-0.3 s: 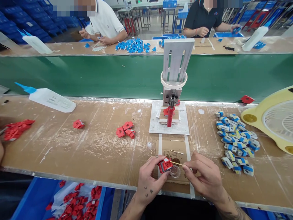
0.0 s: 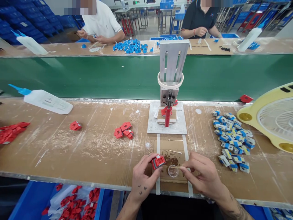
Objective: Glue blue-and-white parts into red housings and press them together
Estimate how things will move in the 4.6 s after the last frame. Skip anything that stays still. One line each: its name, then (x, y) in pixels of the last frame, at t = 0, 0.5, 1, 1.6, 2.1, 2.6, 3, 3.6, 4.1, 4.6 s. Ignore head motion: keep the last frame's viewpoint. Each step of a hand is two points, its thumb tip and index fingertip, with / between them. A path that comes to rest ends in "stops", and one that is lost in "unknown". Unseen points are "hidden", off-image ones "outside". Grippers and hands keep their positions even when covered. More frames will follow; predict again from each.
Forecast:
red press lever: (168, 118) (168, 118) (168, 118) (168, 118) (168, 118) (168, 118) (168, 118) (182, 111) (174, 123) (173, 122)
red housing with blue-and-white part: (164, 112) (164, 112) (164, 112) (164, 112) (164, 112) (164, 112) (164, 112) (164, 112) (171, 113) (173, 113)
red plastic housing: (158, 162) (156, 167) (175, 174) (172, 171) (174, 175) (175, 170) (175, 167) (154, 115) (164, 114) (166, 114)
blue-and-white plastic part: hidden (227, 159) (200, 165) (185, 173) (182, 178) (179, 159) (177, 158) hidden hidden hidden
left hand: (159, 165)/(160, 155) (155, 172)/(154, 158) (175, 182)/(173, 162) (167, 173)/(170, 171) (169, 177)/(172, 173) (180, 171)/(174, 162) (172, 173)/(175, 160) (153, 120)/(153, 114) (165, 117)/(167, 111) (164, 118)/(168, 111)
right hand: (181, 165)/(183, 172) (221, 156)/(222, 158) (199, 168)/(195, 163) (183, 178)/(183, 167) (181, 172)/(183, 168) (180, 175)/(183, 159) (172, 162)/(167, 143) (171, 105)/(179, 125) (169, 126)/(177, 136) (164, 131)/(173, 135)

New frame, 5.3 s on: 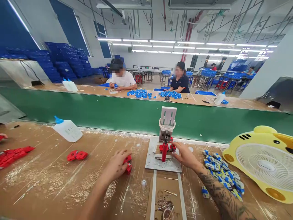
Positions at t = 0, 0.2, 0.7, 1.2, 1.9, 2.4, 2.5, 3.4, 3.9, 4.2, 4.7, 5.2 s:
red housing with blue-and-white part: (172, 148) (183, 140) (190, 138) stops
red plastic housing: (123, 163) (119, 167) (111, 191) (155, 203) (164, 210) (165, 210) (163, 209) (154, 208) (162, 217) stops
left hand: (126, 162)/(135, 154) (119, 169)/(128, 159) (116, 184)/(118, 182) (155, 209)/(155, 192) (164, 218)/(167, 201) (167, 215)/(169, 201) (164, 213)/(167, 199) (154, 212)/(157, 198) outside/(166, 208) outside/(165, 206) outside/(165, 206) outside/(165, 208)
right hand: (175, 152)/(171, 144) (176, 141)/(176, 137) (188, 182)/(186, 180) (174, 211)/(172, 219) (182, 201)/(179, 208) (178, 201)/(178, 212) (180, 201)/(181, 214) (179, 208)/outside (177, 201)/(178, 213) (180, 202)/(179, 213) (180, 203)/(179, 212) (178, 204)/(177, 213)

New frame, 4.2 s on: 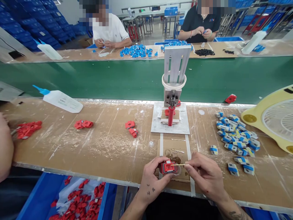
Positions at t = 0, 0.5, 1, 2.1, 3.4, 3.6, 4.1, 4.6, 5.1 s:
red press lever: (170, 117) (170, 117) (170, 117) (170, 117) (170, 117) (170, 117) (170, 117) (169, 117) (175, 106)
red plastic housing: (168, 112) (168, 112) (168, 112) (168, 112) (168, 112) (168, 112) (168, 112) (168, 112) (177, 113)
red plastic housing: (168, 167) (168, 168) (169, 168) (159, 163) (178, 163) (179, 163) (183, 164) (151, 118) (170, 114)
blue-and-white plastic part: (213, 150) (213, 150) (213, 150) (213, 150) (190, 166) (189, 165) (186, 155) hidden hidden
left hand: (170, 173)/(170, 162) (170, 172)/(170, 162) (172, 173)/(171, 163) (161, 166)/(159, 157) (183, 170)/(182, 155) (188, 172)/(184, 158) (181, 169)/(183, 152) (155, 122)/(152, 116) (168, 119)/(169, 112)
right hand: (186, 162)/(185, 170) (186, 162)/(185, 169) (183, 164)/(182, 170) (196, 155)/(198, 161) (189, 168)/(182, 161) (186, 167)/(180, 160) (185, 152)/(180, 150) (163, 126)/(168, 123) (174, 95)/(186, 116)

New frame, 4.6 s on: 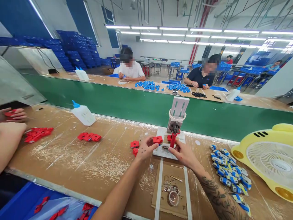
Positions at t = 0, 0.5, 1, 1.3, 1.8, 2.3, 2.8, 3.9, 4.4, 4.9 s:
thin wooden glue stick: (175, 197) (175, 197) (175, 197) (175, 197) (175, 197) (175, 197) (175, 197) (184, 189) (177, 190) (182, 191)
red press lever: (173, 141) (181, 132) (175, 144) (176, 143) (172, 141) stops
red plastic housing: (170, 138) (178, 139) (186, 141) (190, 142) (190, 142) (193, 131) (234, 133) stops
red plastic housing: (157, 140) (172, 138) stops
red plastic housing: (135, 144) (135, 144) (135, 144) (135, 144) (135, 144) (132, 146) (139, 168) (164, 187) (170, 190) (163, 186)
left hand: (160, 144)/(157, 139) (170, 143)/(172, 137) (171, 142)/(173, 139) (171, 142)/(173, 141) (170, 143)/(174, 140) (132, 150)/(140, 148) (141, 170)/(139, 160) (167, 193)/(166, 177) (174, 197)/(172, 181) (162, 190)/(165, 178)
right hand: (167, 149)/(171, 147) (181, 125)/(187, 140) (171, 152)/(178, 155) (172, 152)/(179, 156) (167, 148)/(170, 149) (186, 148)/(184, 144) (186, 187)/(182, 183) (191, 182)/(185, 186) (184, 181)/(181, 189) (186, 185)/(185, 196)

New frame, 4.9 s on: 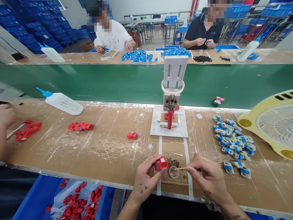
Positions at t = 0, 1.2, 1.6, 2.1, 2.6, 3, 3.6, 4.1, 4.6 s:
thin wooden glue stick: (180, 169) (172, 164) (176, 164) (175, 170) stops
red plastic housing: (162, 164) (166, 169) (163, 165) (158, 163) (175, 169) (177, 172) (177, 166) (176, 170) (174, 159)
blue-and-white plastic part: (228, 167) (228, 167) (228, 167) (220, 167) (211, 167) (197, 169) (188, 166) (187, 175) (181, 155)
left hand: (161, 169)/(163, 157) (169, 174)/(168, 162) (164, 170)/(164, 160) (160, 166)/(158, 157) (177, 175)/(176, 160) (180, 179)/(178, 160) (173, 168)/(177, 162) (174, 169)/(182, 164) (181, 163)/(176, 155)
right hand: (184, 166)/(184, 174) (179, 160)/(177, 167) (183, 165)/(180, 171) (214, 158)/(212, 158) (208, 162)/(198, 156) (194, 173)/(189, 158) (184, 165)/(180, 162) (179, 164)/(183, 169) (181, 165)/(180, 150)

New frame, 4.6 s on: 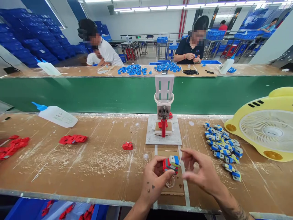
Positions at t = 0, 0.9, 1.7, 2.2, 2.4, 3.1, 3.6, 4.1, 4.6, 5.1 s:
thin wooden glue stick: (171, 179) (171, 179) (171, 179) (171, 179) (171, 179) (171, 179) (171, 179) (173, 178) (174, 171) (178, 171)
red plastic housing: (169, 166) (148, 129) (162, 126) (162, 125) stops
red plastic housing: (128, 146) (128, 146) (128, 146) (128, 146) (128, 146) (127, 145) (135, 155) (154, 168) (167, 173) (163, 173)
left hand: (175, 169)/(171, 162) (150, 135)/(150, 129) (163, 129)/(165, 125) (161, 130)/(163, 125) (160, 129)/(164, 125) (125, 147)/(129, 143) (137, 154)/(137, 147) (156, 175)/(153, 164) (170, 180)/(165, 172) (163, 178)/(162, 172)
right hand: (175, 172)/(175, 157) (159, 135)/(165, 133) (164, 131)/(168, 139) (161, 135)/(166, 140) (160, 132)/(162, 132) (193, 140)/(187, 137) (175, 177)/(170, 170) (176, 174)/(172, 179) (179, 167)/(174, 171) (186, 167)/(182, 172)

